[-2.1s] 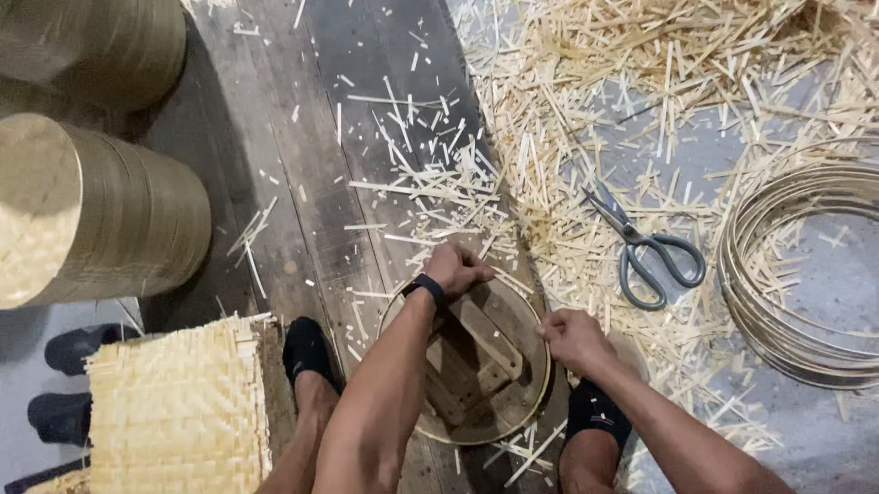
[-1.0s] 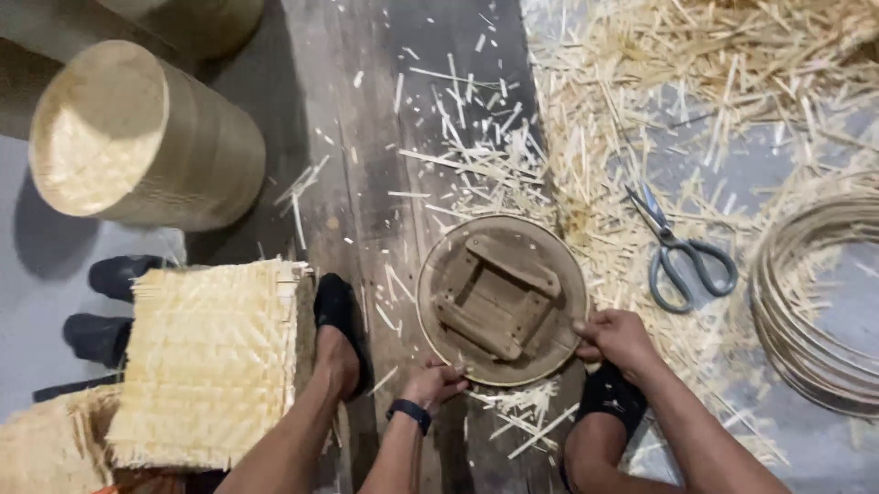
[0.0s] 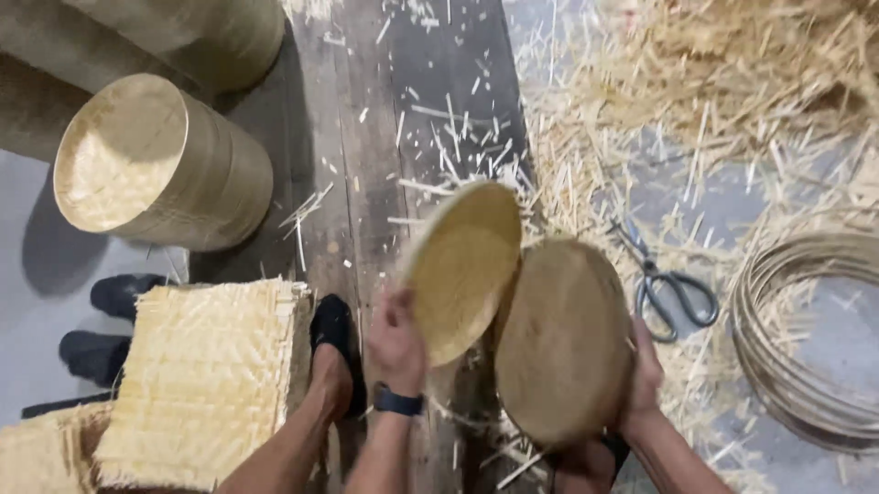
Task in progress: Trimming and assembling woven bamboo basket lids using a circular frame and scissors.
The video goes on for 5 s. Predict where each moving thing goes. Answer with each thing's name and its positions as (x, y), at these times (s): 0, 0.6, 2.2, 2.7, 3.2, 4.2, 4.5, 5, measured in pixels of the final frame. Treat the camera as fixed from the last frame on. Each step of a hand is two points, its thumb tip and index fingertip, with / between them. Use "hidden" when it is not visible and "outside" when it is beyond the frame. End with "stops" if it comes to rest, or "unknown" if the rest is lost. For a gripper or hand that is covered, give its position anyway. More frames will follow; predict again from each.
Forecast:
round woven bamboo lid: (461, 272) (469, 303) (92, 114) (104, 122) (101, 143) stops
round wooden mold: (563, 343) (558, 341) (494, 286) (494, 286) (495, 289) (497, 293) (497, 293) hidden
woven bamboo mat: (199, 384) (199, 384) (199, 384) (199, 384) (199, 384) (191, 372) (121, 302) (479, 300)
left hand: (403, 290)/(397, 277) (392, 238)/(396, 248) (168, 180)/(178, 161) (165, 180)/(173, 167) (294, 382)/(233, 351) (252, 398)/(242, 404) (125, 378)/(130, 356) (453, 372)/(447, 358)
right hand: (636, 323)/(597, 309) (609, 346)/(592, 340) unknown

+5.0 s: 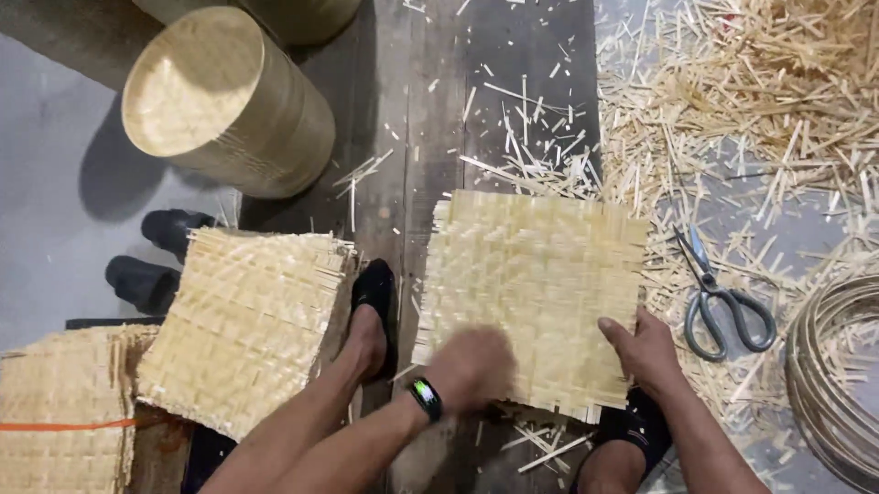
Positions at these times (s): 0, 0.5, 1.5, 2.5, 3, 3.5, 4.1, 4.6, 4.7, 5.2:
woven bamboo mat: (533, 299) (532, 304) (541, 282) (532, 297) stops
thin bamboo hoop: hidden hidden hidden hidden outside (637, 157) (580, 250) (625, 318) (626, 338) (560, 230)
left hand: (494, 365)/(488, 351) (450, 295)/(424, 306) (468, 299)/(462, 304) (549, 370)/(502, 290) (550, 347)/(500, 284) (498, 246)/(539, 249) (440, 243)/(460, 258) (488, 246)/(489, 285) (484, 248)/(484, 287) (421, 248)/(438, 264)
right hand: (604, 326)/(612, 330) (605, 316)/(614, 308) (532, 340)/(534, 292) (831, 371)/(875, 362) (861, 393)/(859, 393) (729, 325)/(716, 306) (740, 158)/(735, 208) (581, 205)/(629, 214) (567, 232)/(622, 233) (715, 218)/(707, 176)

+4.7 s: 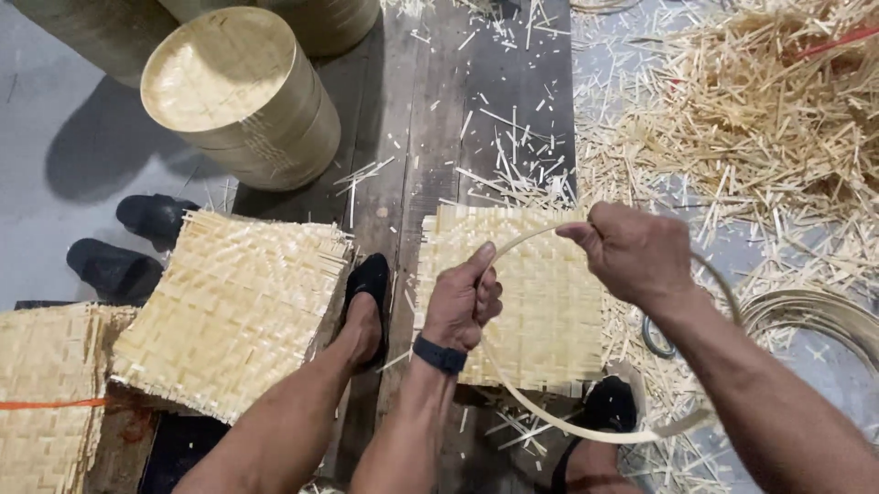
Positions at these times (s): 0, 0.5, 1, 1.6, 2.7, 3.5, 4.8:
thin bamboo hoop: (608, 329) (557, 236) (538, 224) (508, 302) stops
left hand: (487, 246)/(485, 281) (422, 245)/(439, 260) (421, 241)/(437, 246) (426, 292)/(420, 283) (431, 292)/(425, 281) (504, 229)/(503, 212) (490, 226)/(480, 240)
right hand: (560, 238)/(604, 242) (679, 234)/(672, 201) (648, 250)/(658, 218) (582, 300)/(587, 270) (585, 296)/(594, 287) (466, 375)/(473, 325) (561, 234)/(565, 249)

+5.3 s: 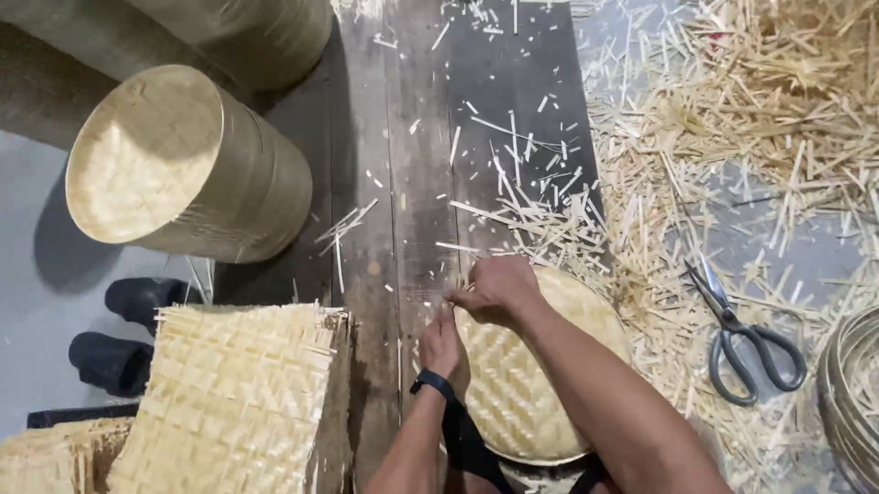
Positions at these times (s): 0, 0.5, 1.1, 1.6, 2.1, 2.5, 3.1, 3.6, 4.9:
round wooden mold: hidden hidden hidden (538, 345) (533, 348) (527, 339) (533, 343) (541, 353) (527, 363)
woven bamboo mat: (533, 368) (517, 336) (503, 346) (544, 348) (537, 352) (531, 340) (538, 345) (547, 355) (532, 365)
thin bamboo hoop: (533, 368) (517, 339) (502, 351) (544, 348) (537, 352) (531, 340) (538, 345) (547, 355) (532, 365)
grey-handled scissors: (733, 328) (733, 328) (733, 328) (733, 328) (707, 315) (688, 371) (655, 336) (624, 309) (627, 320)
left hand: (441, 299)/(447, 315) (410, 281)/(408, 283) (404, 324)/(422, 322) (420, 303)/(448, 305) (553, 293)/(481, 301) (582, 328)/(538, 283) (586, 354)/(555, 293) (582, 381)/(573, 312) (581, 389)/(530, 331)
right hand: (444, 289)/(486, 296) (670, 283)/(683, 258) (591, 319)/(572, 325) (654, 314)/(621, 312) (709, 361)/(742, 331) (668, 396)/(689, 396) (653, 350)/(671, 341) (641, 331)/(665, 321) (640, 336)/(658, 327)

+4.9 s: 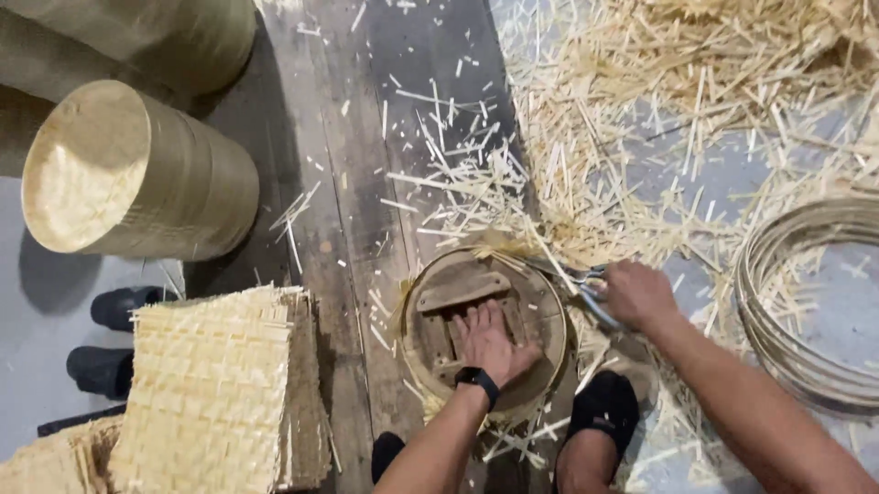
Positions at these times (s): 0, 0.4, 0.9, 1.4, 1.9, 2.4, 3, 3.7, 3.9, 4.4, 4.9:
grey-handled scissors: (574, 280) (579, 280) (564, 271) (574, 276) (562, 271) (545, 263) (581, 276) (555, 264) (590, 275) (576, 278) (575, 277)
left hand: (536, 351)/(486, 303) (525, 377)/(494, 312) (505, 387)/(500, 322) (525, 312)/(451, 278) (533, 349)/(486, 276) (518, 374)/(506, 290) (532, 360)/(501, 305) (542, 364)/(501, 308) (531, 380)/(505, 316) (495, 392)/(511, 336) (493, 394)/(514, 342)
right hand: (590, 293)/(610, 283) (581, 295)/(611, 289) (578, 285)/(589, 274) (574, 300)/(606, 286) (567, 288)/(594, 278) (562, 281)/(584, 276) (579, 303)/(609, 288) (574, 281)/(591, 273) (606, 288)/(622, 280) (590, 293)/(616, 291) (604, 286)/(610, 284)

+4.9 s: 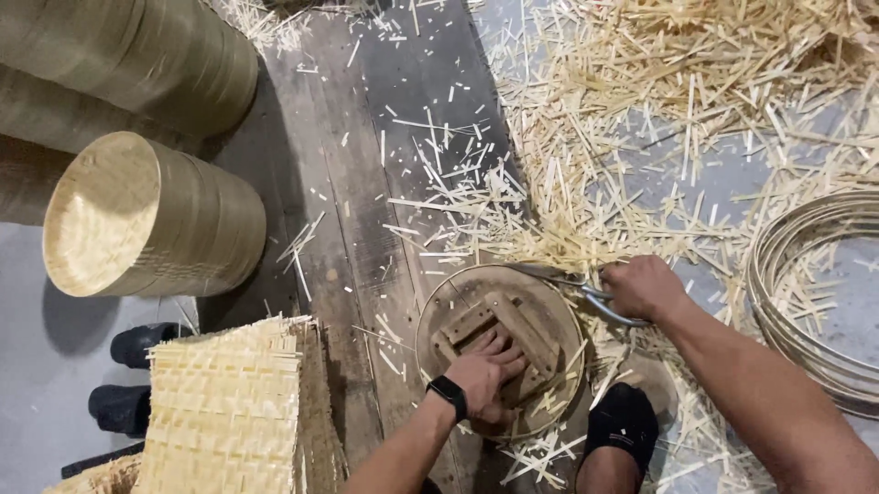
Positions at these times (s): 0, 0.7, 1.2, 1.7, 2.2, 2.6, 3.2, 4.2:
round wooden mold: (500, 350) (504, 353) (504, 353) (504, 353) (504, 353) (504, 343) (501, 314) hidden
woven bamboo mat: (500, 350) (513, 347) (508, 352) (500, 350) (504, 358) (503, 344) (479, 303) (474, 318)
thin bamboo hoop: (500, 350) (513, 347) (508, 352) (500, 350) (504, 358) (503, 344) (479, 303) (474, 318)
grey-handled scissors: (585, 284) (656, 275) stops
left hand: (506, 406)/(525, 353) (534, 261)/(530, 253) (533, 263)/(519, 260) (443, 287)/(439, 288) (430, 379)/(429, 382) (475, 412)/(466, 416) (455, 372)/(434, 345) (388, 266)/(384, 269)
right hand: (614, 292)/(620, 290) (640, 307)/(637, 302) (580, 332)/(588, 336) (580, 354)/(587, 355) (613, 337)/(610, 332) (581, 364)/(586, 363) (520, 312)/(493, 305) (590, 377)/(581, 377)

